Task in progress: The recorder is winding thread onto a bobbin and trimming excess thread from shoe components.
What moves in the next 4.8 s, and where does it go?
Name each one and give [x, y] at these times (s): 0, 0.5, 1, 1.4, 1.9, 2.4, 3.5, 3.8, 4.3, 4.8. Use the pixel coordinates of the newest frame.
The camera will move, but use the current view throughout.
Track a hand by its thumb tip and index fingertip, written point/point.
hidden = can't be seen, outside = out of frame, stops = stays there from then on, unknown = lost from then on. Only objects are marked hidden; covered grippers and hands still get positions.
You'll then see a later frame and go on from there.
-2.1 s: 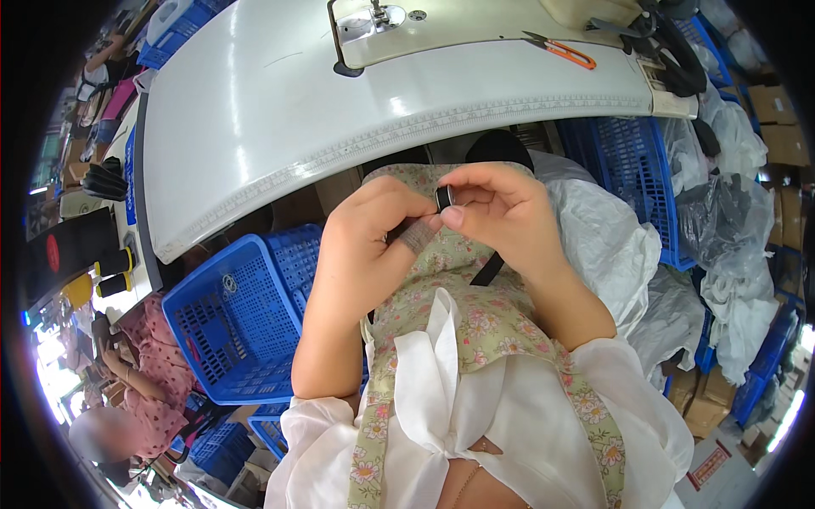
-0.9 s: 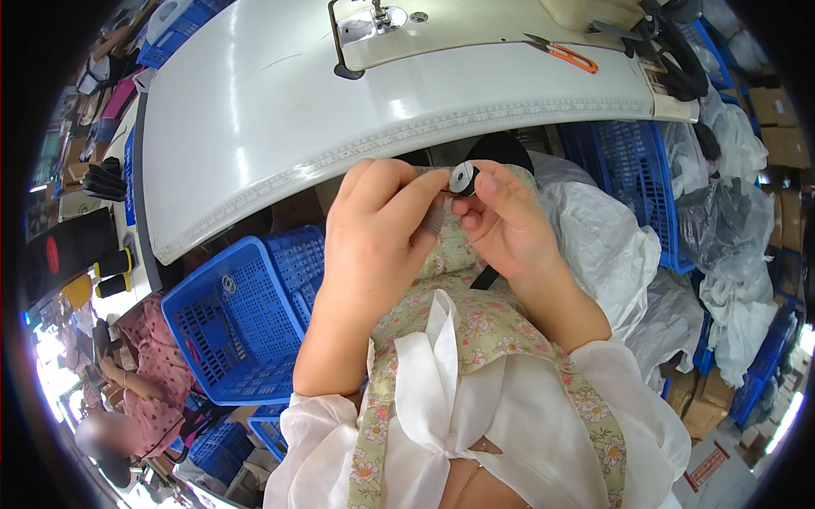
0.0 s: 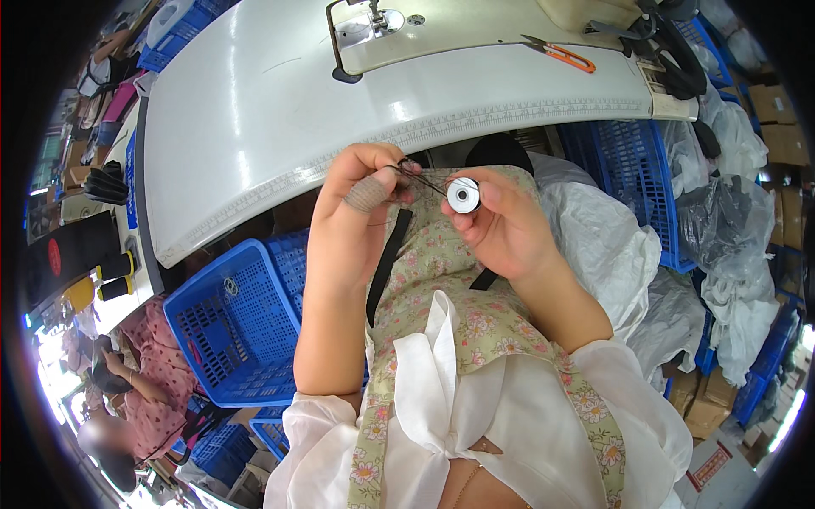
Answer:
left hand: [388, 168]/[394, 162] [432, 187]/[426, 175] [425, 216]/[435, 197] [413, 221]/[422, 193] [411, 200]/[397, 196] [327, 150]/[340, 168] [426, 220]/[416, 209] [420, 222]/[403, 211] [437, 222]/[432, 197] [426, 238]/[436, 203]
right hand: [483, 186]/[454, 179] [487, 172]/[470, 174] [486, 180]/[468, 174] [480, 188]/[468, 179] [482, 193]/[473, 170] [462, 223]/[455, 189] [473, 214]/[478, 177] [469, 219]/[476, 184] [468, 216]/[470, 185] [466, 215]/[477, 188]

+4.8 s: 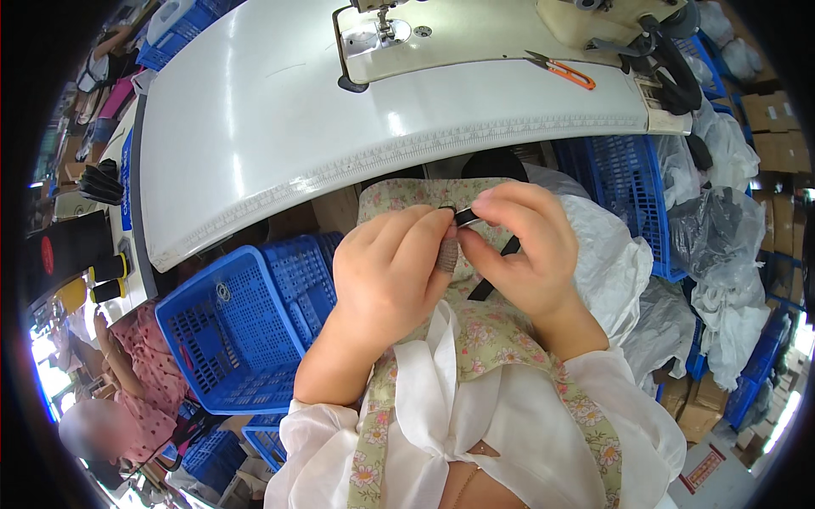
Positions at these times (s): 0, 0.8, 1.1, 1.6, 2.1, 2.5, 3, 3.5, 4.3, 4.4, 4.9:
metal bobbin with black thread: [467, 216] [462, 237] [463, 233] [469, 235] [479, 209] [466, 215] [457, 207] [431, 215] [440, 226] [439, 223] [468, 197]
left hand: [432, 252]/[445, 218] [433, 255]/[429, 244] [438, 243]/[432, 236] [446, 226]/[441, 219] [471, 223]/[450, 212] [457, 222]/[442, 220] [429, 212]/[417, 203] [415, 216]/[408, 209] [409, 213]/[418, 221] [404, 204]/[413, 212] [443, 224]/[419, 206]
right hand: [472, 230]/[486, 205] [468, 258]/[472, 216] [470, 249]/[471, 214] [480, 254]/[476, 214] [479, 236]/[482, 190] [470, 240]/[474, 198] [466, 219]/[454, 189] [443, 238]/[433, 200] [448, 243]/[440, 210] [449, 243]/[442, 206] [484, 204]/[476, 178]

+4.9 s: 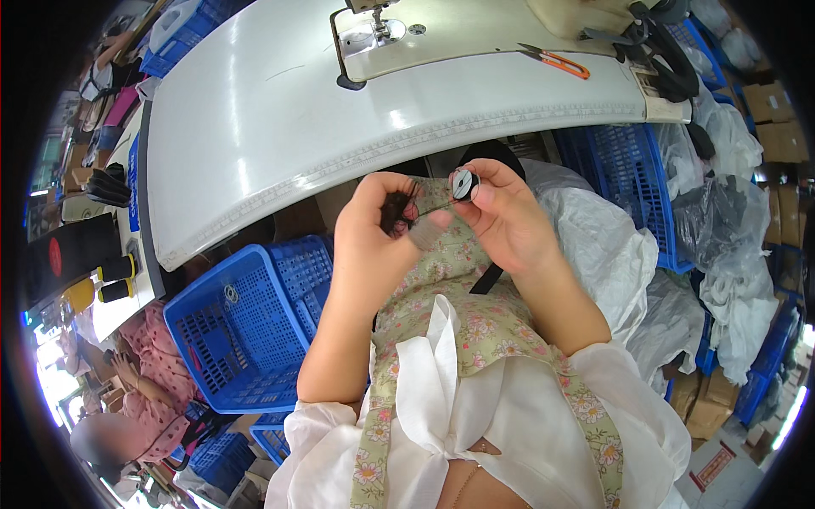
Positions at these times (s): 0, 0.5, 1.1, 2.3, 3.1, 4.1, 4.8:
metal bobbin with black thread: [463, 185] [459, 193] [464, 218] [463, 194] [420, 168] [414, 189] [400, 178]
orange thread snips: [555, 61] [555, 61] [555, 61] [555, 61] [549, 63] [476, 190] [456, 199]
left hand: [440, 212]/[415, 196] [430, 226]/[437, 200] [446, 233]/[441, 224] [462, 213]/[447, 177] [428, 191]/[405, 153] [419, 204]/[400, 177] [418, 197]/[385, 161]
right hand: [480, 191]/[471, 167] [467, 197]/[473, 177] [478, 205]/[465, 198] [480, 177]/[468, 180] [550, 66]/[550, 58] [491, 202]/[485, 181] [459, 210]/[456, 196]

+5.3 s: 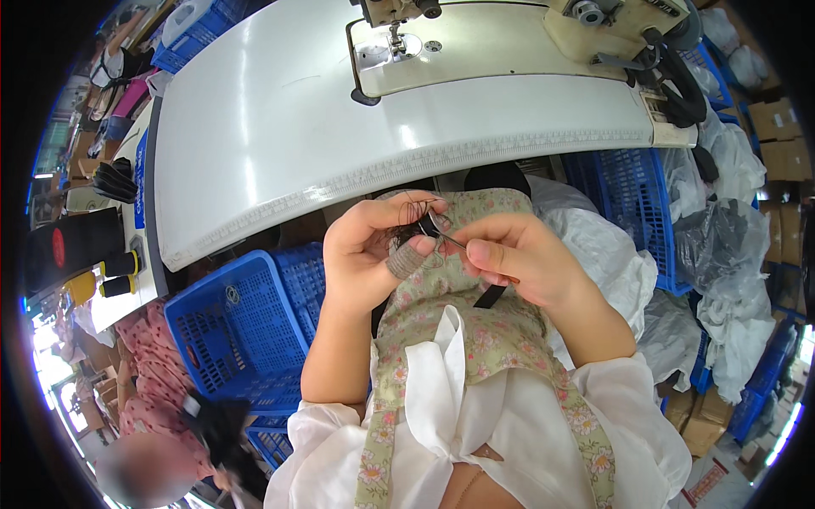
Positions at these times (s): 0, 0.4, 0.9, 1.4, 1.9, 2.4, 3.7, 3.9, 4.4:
metal bobbin with black thread: [429, 225] [426, 232] [432, 238] [442, 239] [431, 233] [429, 232] [434, 243] [434, 242] [418, 251]
orange thread snips: [466, 248] [463, 256] [466, 261] [472, 262] [477, 263] [469, 257] [466, 265] [468, 265] [453, 286]
left hand: [433, 246]/[414, 214] [432, 253]/[413, 225] [435, 257]/[420, 233] [443, 255]/[432, 230] [436, 252]/[418, 218] [435, 244]/[417, 219] [439, 265]/[421, 234] [443, 265]/[426, 231] [406, 259]/[418, 228]
right hand: [468, 249]/[448, 247] [462, 257]/[451, 259] [465, 257]/[459, 251] [467, 253]/[466, 244] [483, 256]/[481, 254] [475, 255]/[478, 250] [465, 261]/[466, 260] [465, 261]/[465, 256] [457, 279]/[450, 278]

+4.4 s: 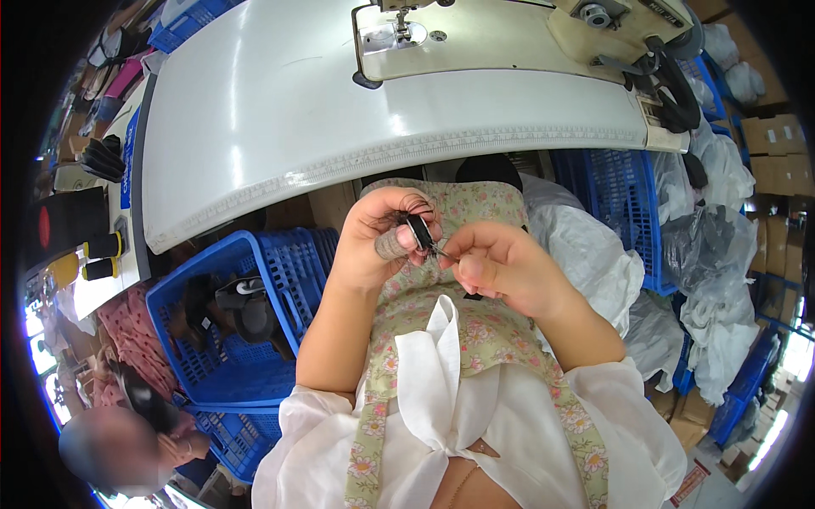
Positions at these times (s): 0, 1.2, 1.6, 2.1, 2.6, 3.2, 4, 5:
metal bobbin with black thread: [419, 232] [426, 238] [433, 243] [427, 235] [426, 244] [416, 238] [421, 242] [425, 235]
left hand: [407, 239]/[419, 209] [427, 248]/[426, 223] [430, 255]/[436, 233] [420, 239]/[421, 216] [428, 258]/[416, 230] [404, 245]/[404, 219] [406, 243]/[412, 222] [415, 236]/[422, 212]
right hand: [458, 262]/[447, 262] [458, 255]/[469, 268] [467, 258]/[475, 272] [467, 256]/[467, 274] [459, 261]/[471, 274] [457, 271]/[460, 267] [450, 264]/[456, 274] [458, 267]/[452, 258]

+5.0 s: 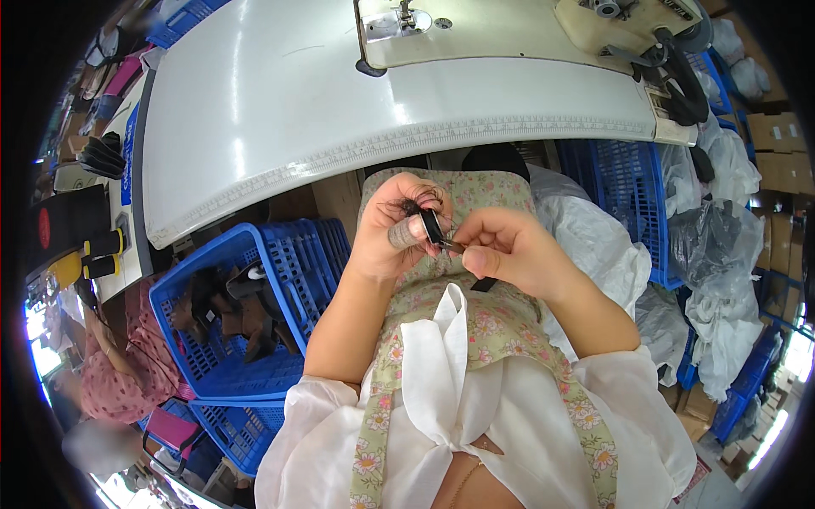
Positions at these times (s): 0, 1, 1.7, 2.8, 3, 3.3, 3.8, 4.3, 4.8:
metal bobbin with black thread: [432, 227] [429, 225] [423, 225] [425, 230] [423, 226] [426, 241] [429, 247] [428, 261] [429, 212]
orange thread snips: [467, 251] [461, 257] [458, 248] [460, 251] [460, 247] [462, 266] [461, 269] [461, 278] [472, 241]
left hand: [422, 228]/[428, 203] [417, 234]/[427, 205] [416, 240]/[433, 218] [417, 236]/[431, 214] [413, 233]/[425, 208] [418, 254]/[430, 227] [416, 250]/[428, 233] [419, 268]/[432, 249] [424, 219]/[422, 193]
right hand: [465, 260]/[459, 250] [465, 251]/[453, 260] [458, 250]/[465, 256] [458, 255]/[466, 259] [459, 256]/[462, 250] [460, 268]/[462, 271] [463, 271]/[469, 279] [460, 278]/[464, 281] [469, 247]/[469, 240]

